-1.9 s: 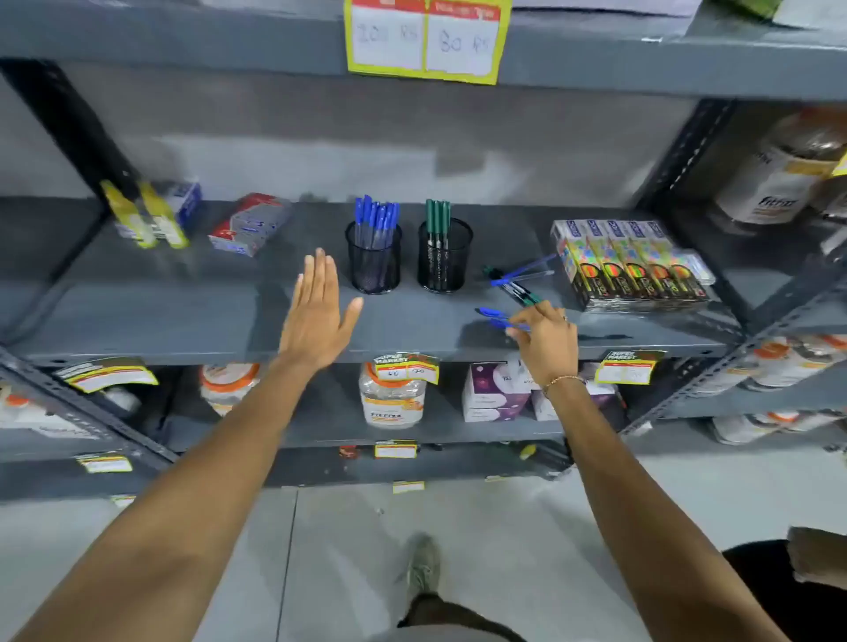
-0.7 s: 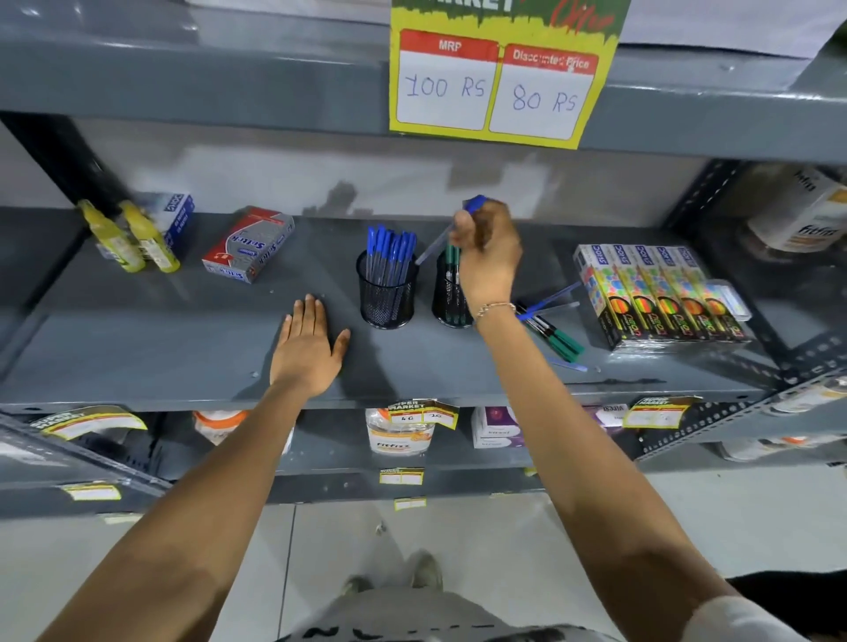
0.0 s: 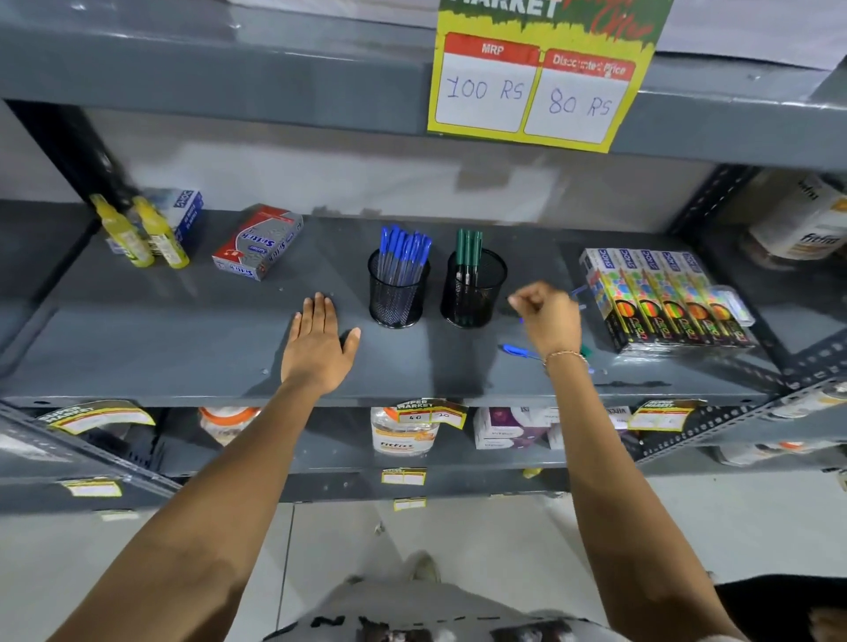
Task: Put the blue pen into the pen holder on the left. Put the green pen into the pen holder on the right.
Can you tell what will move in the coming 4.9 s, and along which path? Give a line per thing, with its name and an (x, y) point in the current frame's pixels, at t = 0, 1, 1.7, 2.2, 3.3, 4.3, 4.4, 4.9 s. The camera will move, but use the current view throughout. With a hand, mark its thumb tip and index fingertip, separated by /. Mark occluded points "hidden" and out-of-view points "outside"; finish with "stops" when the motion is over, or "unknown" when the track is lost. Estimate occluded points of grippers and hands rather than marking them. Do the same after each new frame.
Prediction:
blue ballpoint pen: (532, 353) (438, 247) hidden hidden hidden hidden hidden hidden
blue ballpoint pen: (556, 304) (556, 304) (561, 302) (542, 285) hidden (515, 214) (470, 219) hidden
right hand: (512, 302)/(514, 305) (456, 232)/(455, 238) (545, 314)/(533, 310) (546, 282)/(543, 281) (547, 272)/(531, 262) (535, 205)/(526, 205) (491, 202)/(481, 203) (458, 248)/(461, 232)

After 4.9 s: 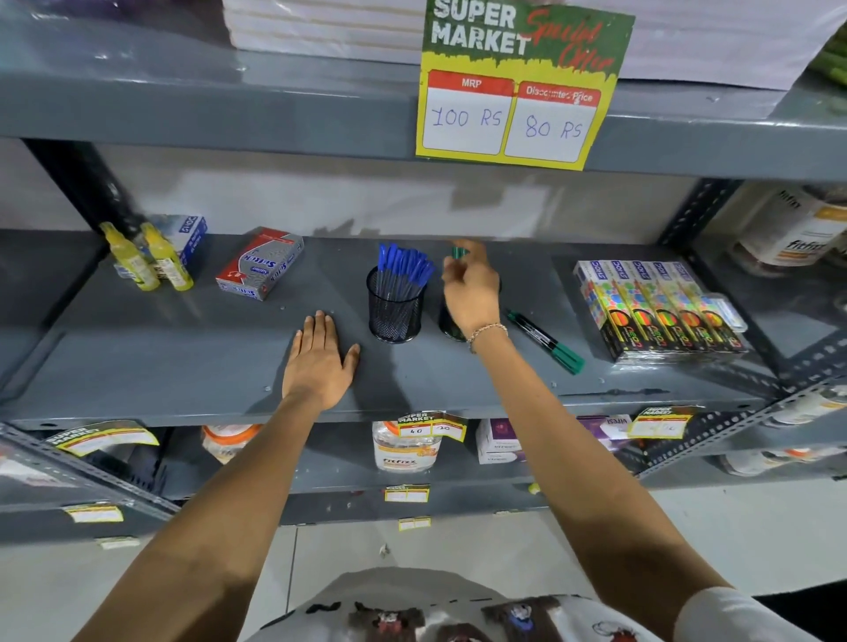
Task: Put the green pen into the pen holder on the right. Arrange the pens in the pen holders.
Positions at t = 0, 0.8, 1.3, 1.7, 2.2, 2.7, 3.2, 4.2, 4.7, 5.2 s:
green marker pen: (549, 340) (549, 339) (528, 250) (482, 279) (481, 273) hidden hidden hidden hidden hidden
green marker pen: (544, 345) (544, 345) (544, 345) (544, 345) (545, 336) (566, 305) (503, 271) hidden hidden hidden
left hand: (353, 345)/(323, 315) (352, 346)/(323, 318) (352, 346)/(323, 318) (352, 345)/(323, 317) (353, 346)/(323, 317) (353, 346)/(324, 318) (352, 346)/(323, 318) (353, 299)/(325, 282) (397, 279)/(384, 239) (388, 281)/(390, 239)
right hand: (454, 263)/(456, 248) (565, 361)/(583, 366) (574, 209)/(571, 217) (478, 250)/(493, 255) (556, 341)/(579, 341) (576, 263)/(575, 278) (509, 221)/(514, 224) (439, 269)/(436, 281) (411, 269)/(414, 277) (392, 274)/(401, 260)

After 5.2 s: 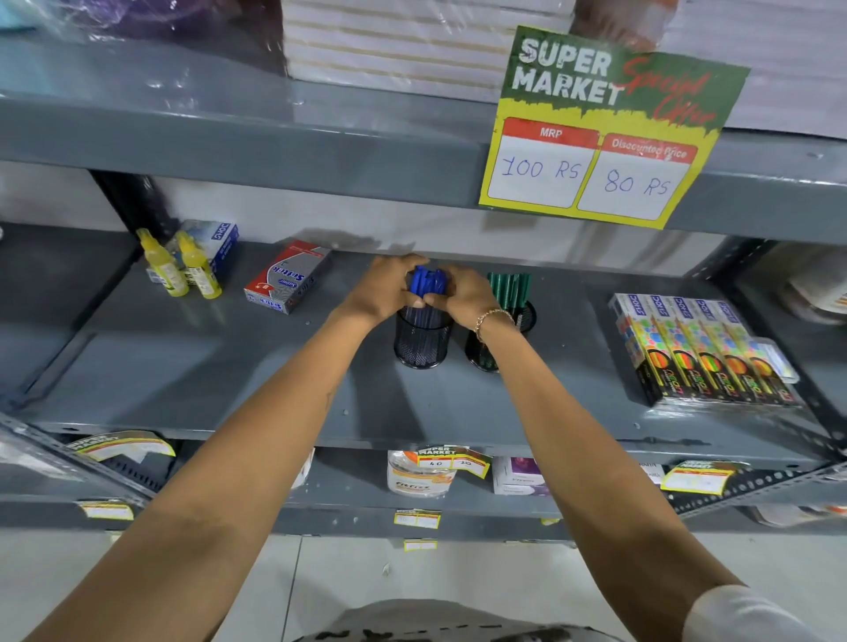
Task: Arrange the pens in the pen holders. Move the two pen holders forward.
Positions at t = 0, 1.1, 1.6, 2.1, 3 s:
black mesh holder with blue pens: (423, 334) (426, 325) (426, 349) (423, 385) (422, 395)
black mesh holder with green pens: (504, 335) (501, 332) (506, 354) (514, 394) (517, 402)
bunch of blue pens: (426, 289) (430, 296) (430, 315) (431, 349) (430, 356)
left hand: (418, 306)/(422, 262) (447, 356)/(405, 303) (443, 378)/(407, 334) (442, 418)/(406, 365) (445, 430)/(393, 367)
right hand: (423, 299)/(433, 285) (475, 353)/(519, 322) (479, 376)/(519, 343) (484, 421)/(528, 381) (498, 443)/(565, 396)

